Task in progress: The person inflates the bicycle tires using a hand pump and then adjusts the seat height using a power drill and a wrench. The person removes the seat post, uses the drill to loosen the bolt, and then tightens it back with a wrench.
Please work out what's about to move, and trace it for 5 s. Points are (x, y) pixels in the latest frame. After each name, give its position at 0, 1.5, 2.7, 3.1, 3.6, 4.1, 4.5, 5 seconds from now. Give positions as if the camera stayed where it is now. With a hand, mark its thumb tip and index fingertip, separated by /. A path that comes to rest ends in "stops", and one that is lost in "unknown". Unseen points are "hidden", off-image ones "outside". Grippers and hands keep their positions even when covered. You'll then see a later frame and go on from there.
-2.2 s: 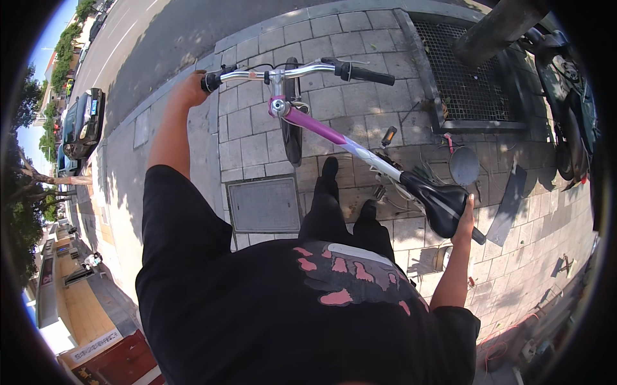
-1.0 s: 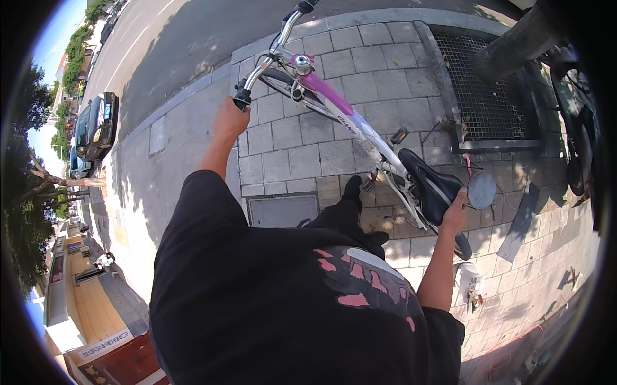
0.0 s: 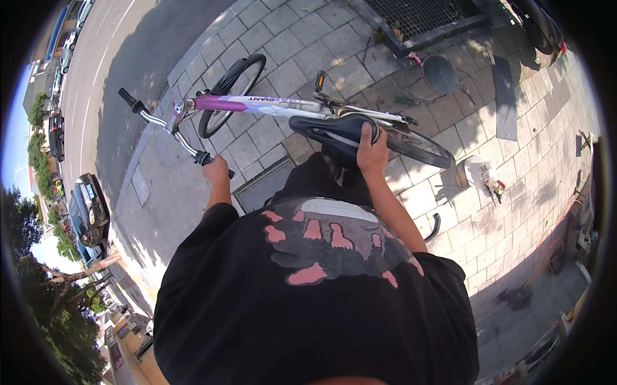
white and purple bicycle: (294, 108) (333, 118) stops
left hand: (217, 154)/(215, 163) (289, 156)/(288, 158) (360, 195)/(352, 197) (394, 235)/(384, 236) (415, 226)/(407, 229) (457, 216)/(449, 222) (472, 187)/(462, 194) (463, 166)/(452, 174)
right hand: (366, 125)/(377, 126) (434, 254)/(430, 258) (516, 174)/(514, 178) (570, 259)/(579, 242) (561, 244)/(575, 229) (517, 96)/(519, 96) (520, 89)/(525, 94) (523, 97)/(527, 105)

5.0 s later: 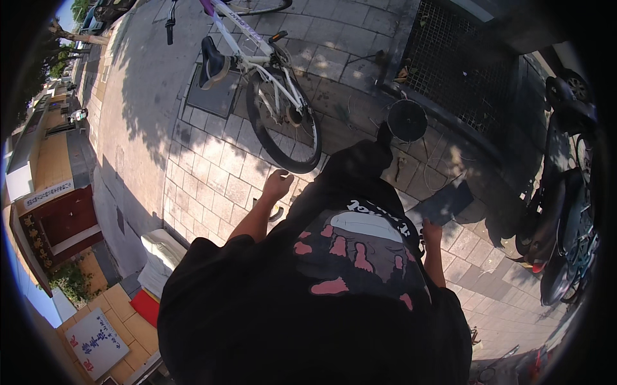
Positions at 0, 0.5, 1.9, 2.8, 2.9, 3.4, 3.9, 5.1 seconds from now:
blue cordless drill: hidden hidden hidden (343, 197) (343, 197) (349, 198) (357, 193) (346, 98)
left hand: (292, 175)/(286, 173) (286, 177)/(283, 178) (359, 224)/(351, 227) (326, 214)/(324, 218) (324, 211)/(320, 216) (358, 194)/(357, 204) (369, 195)/(374, 189) (300, 101)/(310, 91)
right hand: (425, 218)/(422, 228) (423, 198)/(425, 208) (330, 99)/(332, 98) (324, 101)/(326, 98) (324, 100)/(326, 97) (339, 92)/(342, 86) (336, 96)/(337, 93) (344, 91)/(346, 104)

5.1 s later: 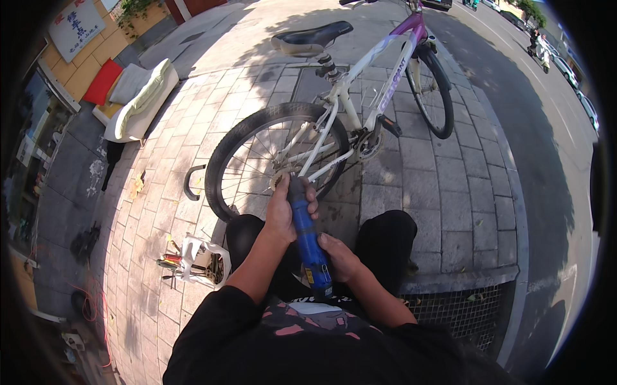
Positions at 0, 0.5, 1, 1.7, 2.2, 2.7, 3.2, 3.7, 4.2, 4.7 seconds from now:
blue cordless drill: (308, 241) (316, 228) (336, 209) (357, 115) (361, 108) (365, 99) (364, 99) (363, 104) (364, 106) (365, 109)
left hand: (281, 173)/(303, 183) (298, 162)/(318, 174) (321, 142)/(343, 151) (324, 81)/(318, 75) (326, 81)/(325, 76) stops
right hand: (320, 234)/(305, 244) (331, 222)/(320, 225) (358, 211)/(326, 217) (357, 113)/(356, 124) (358, 107)/(362, 118) (361, 94)/(370, 108) (359, 115)/(374, 112) (369, 109)/(369, 109) (376, 125)/(387, 105) (378, 127)/(390, 114)

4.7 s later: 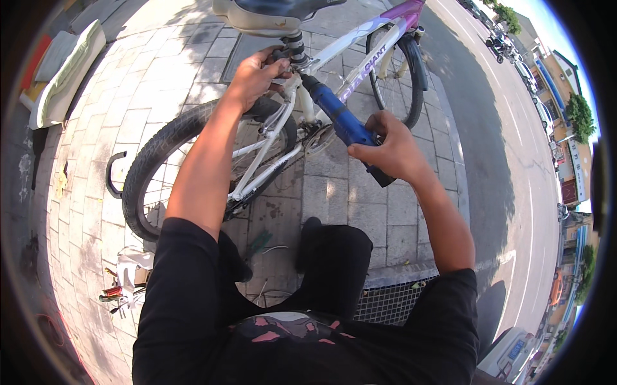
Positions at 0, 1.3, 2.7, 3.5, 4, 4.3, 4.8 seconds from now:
blue cordless drill: (343, 120) (345, 118) (354, 108) (372, 109) (355, 97) stops
left hand: (288, 60)/(286, 51) (294, 63)/(288, 51) (297, 68)/(289, 52) (296, 65)/(287, 54) (282, 44)/(287, 42) stops
right hand: (357, 150)/(372, 128) (330, 134)/(344, 131) (344, 126)/(358, 120) (359, 133)/(379, 124) (338, 117)/(358, 113) stops

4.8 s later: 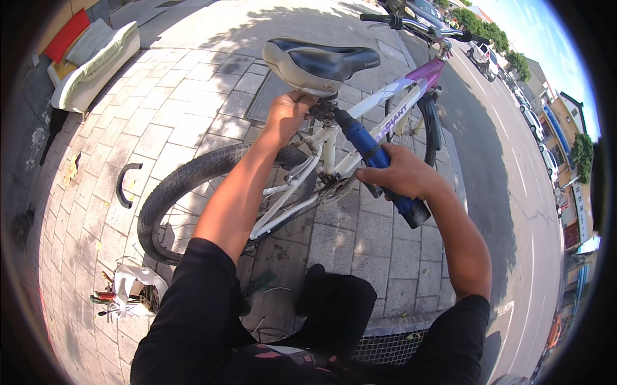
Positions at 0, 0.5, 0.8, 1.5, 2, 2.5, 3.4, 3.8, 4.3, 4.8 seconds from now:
blue cordless drill: (377, 161) (354, 166) (376, 160) (373, 163) (372, 167) (374, 171) (354, 119) (351, 119) (358, 162) (340, 199)
small black clamp bracket: (320, 111) (319, 110) (320, 110) (320, 110) (320, 112) (320, 110) (322, 113) (315, 109) (305, 114) (319, 112)
left hand: (314, 95)/(319, 94) (315, 96)/(319, 94) (315, 95)/(319, 96) (316, 96)/(321, 95) (318, 98)/(319, 96) (318, 103)/(318, 95) (326, 104)/(327, 99) (318, 97)/(316, 100) (301, 99)/(303, 103) (319, 104)/(317, 111)
right hand: (361, 176)/(380, 172) (341, 184)/(369, 172) (365, 159)/(369, 170) (357, 170)/(366, 177) (354, 174)/(367, 180) (359, 184)/(371, 186) (335, 110)/(345, 120) (336, 100)/(344, 119) (354, 146)/(348, 159) (336, 184)/(330, 196)

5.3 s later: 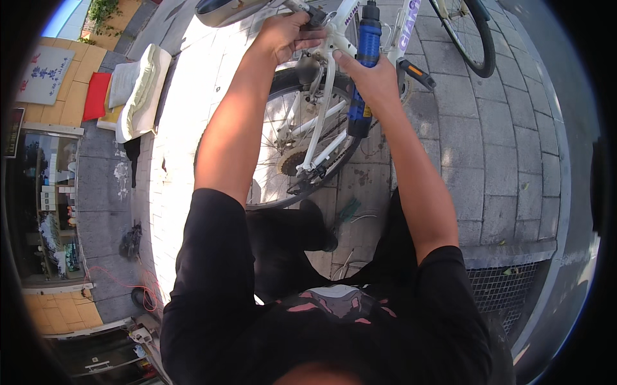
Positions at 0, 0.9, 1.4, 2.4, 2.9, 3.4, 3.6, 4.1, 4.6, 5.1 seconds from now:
blue cordless drill: (365, 65) (375, 13) (397, 113) (354, 184) (342, 232) (197, 277) (196, 290) (252, 263) (250, 254) (253, 263)
small black clamp bracket: (313, 18) (282, 33) hidden hidden hidden hidden hidden hidden hidden hidden
left hand: (306, 15)/(313, 20) (279, 23)/(272, 20) (301, 43)/(296, 42) (331, 232)/(330, 229) (337, 226)/(343, 226) (189, 288)/(186, 273) (187, 291)/(187, 285) (249, 259)/(247, 261) (255, 253)/(247, 256) (255, 278)/(260, 273)
right hand: (338, 58)/(356, 65) (346, 6)/(375, 17) (386, 89)/(386, 102) (336, 195)/(353, 184) (334, 243)/(340, 228) (357, 209)/(361, 203) (358, 210)/(362, 206) (360, 214)/(364, 217) (366, 218)/(369, 221) (361, 220)/(367, 224)

